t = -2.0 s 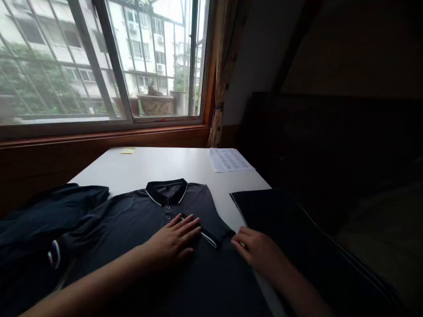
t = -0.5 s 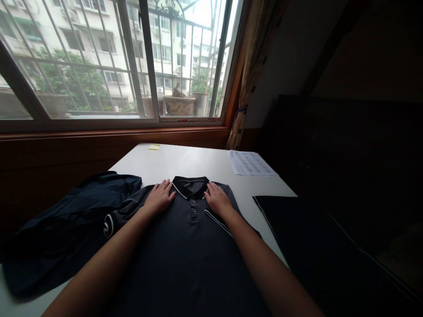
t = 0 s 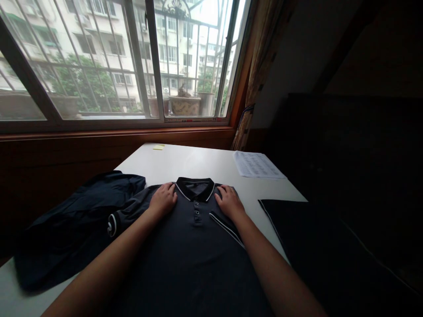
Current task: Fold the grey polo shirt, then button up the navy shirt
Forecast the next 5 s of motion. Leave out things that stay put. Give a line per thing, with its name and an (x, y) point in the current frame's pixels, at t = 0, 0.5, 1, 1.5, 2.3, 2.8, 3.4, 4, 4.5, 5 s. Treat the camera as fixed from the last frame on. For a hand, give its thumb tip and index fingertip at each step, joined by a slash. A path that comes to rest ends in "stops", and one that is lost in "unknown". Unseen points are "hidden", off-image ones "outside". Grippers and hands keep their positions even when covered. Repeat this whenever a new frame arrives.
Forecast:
grey polo shirt: (197, 262) (203, 262) (205, 263) (206, 265) (198, 264) (196, 264) (199, 261) (197, 260) (195, 257) (192, 256)
left hand: (177, 193)/(177, 185) (176, 196)/(178, 186) (137, 209)/(130, 207) (129, 192)/(127, 183) (138, 183)/(143, 181) (173, 196)/(176, 188) (139, 233)/(154, 223) (137, 224)/(145, 227) (135, 227)/(142, 227) (142, 231)/(145, 231)
right hand: (217, 194)/(218, 187) (226, 194)/(227, 187) (227, 195)/(227, 188) (227, 195)/(228, 188) (152, 224)/(150, 210) (161, 215)/(156, 212) (175, 209)/(180, 194) (174, 190)/(176, 184) (166, 187)/(168, 179) (167, 184)/(167, 178)

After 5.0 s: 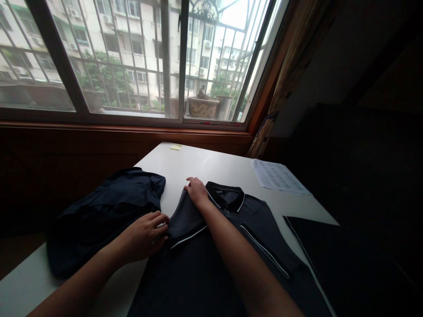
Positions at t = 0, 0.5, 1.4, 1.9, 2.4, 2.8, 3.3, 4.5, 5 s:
grey polo shirt: (215, 270) (219, 270) (218, 271) (218, 271) (217, 271) (216, 268) (215, 263) (217, 267) (224, 278)
left hand: (165, 235)/(168, 235) (172, 244)/(181, 236) (160, 228)/(167, 231) (172, 236)/(181, 232) (176, 248)/(188, 232) (178, 252)/(186, 245) (174, 248)/(180, 250) (177, 254)/(191, 240) (187, 233)/(192, 215)
right hand: (186, 186)/(186, 180) (181, 207)/(181, 197) (180, 207)/(181, 192) unknown

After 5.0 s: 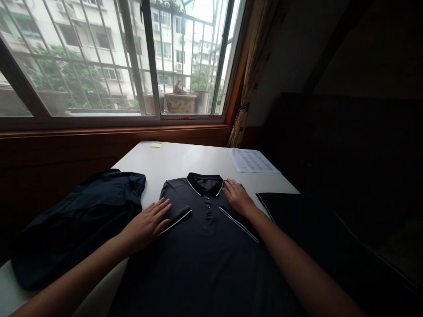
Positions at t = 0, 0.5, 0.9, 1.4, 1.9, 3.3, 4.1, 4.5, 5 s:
grey polo shirt: (205, 254) (207, 254) (204, 250) (200, 241) stops
left hand: (168, 222)/(173, 205) (189, 190)/(189, 182) (185, 187)/(184, 179) (182, 181)/(181, 174) stops
right hand: (224, 189)/(225, 182) (222, 194)/(224, 185) (219, 191)/(222, 182) (214, 184)/(216, 176) (214, 184)/(217, 177) unknown

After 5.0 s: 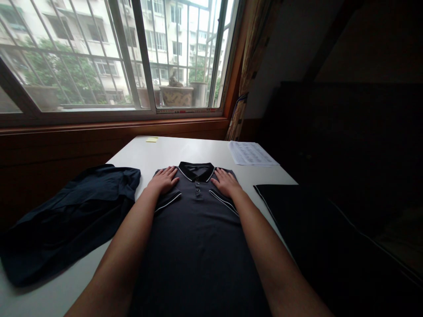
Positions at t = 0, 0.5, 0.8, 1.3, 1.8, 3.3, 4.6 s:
grey polo shirt: (198, 233) (198, 233) (198, 233) (198, 234) (198, 233) (197, 221) (197, 228)

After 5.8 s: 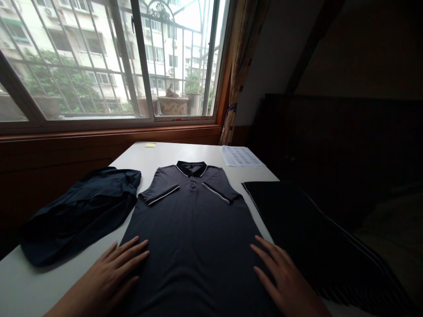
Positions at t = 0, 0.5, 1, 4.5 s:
grey polo shirt: (193, 227) (193, 227) (193, 229) (217, 237)
left hand: (137, 279)/(154, 255) (118, 289)/(136, 268) (138, 294)/(154, 273) (168, 175)/(166, 173)
right hand: (256, 269)/(248, 247) (279, 288)/(272, 258) (259, 276)/(248, 261) (296, 220)/(299, 230)

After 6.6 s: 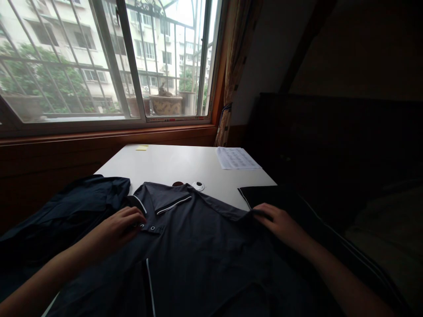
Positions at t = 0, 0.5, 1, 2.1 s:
grey polo shirt: (205, 254) (210, 241) (210, 238) (202, 229)
left hand: (139, 227)/(147, 226) (170, 187)/(171, 183) unknown

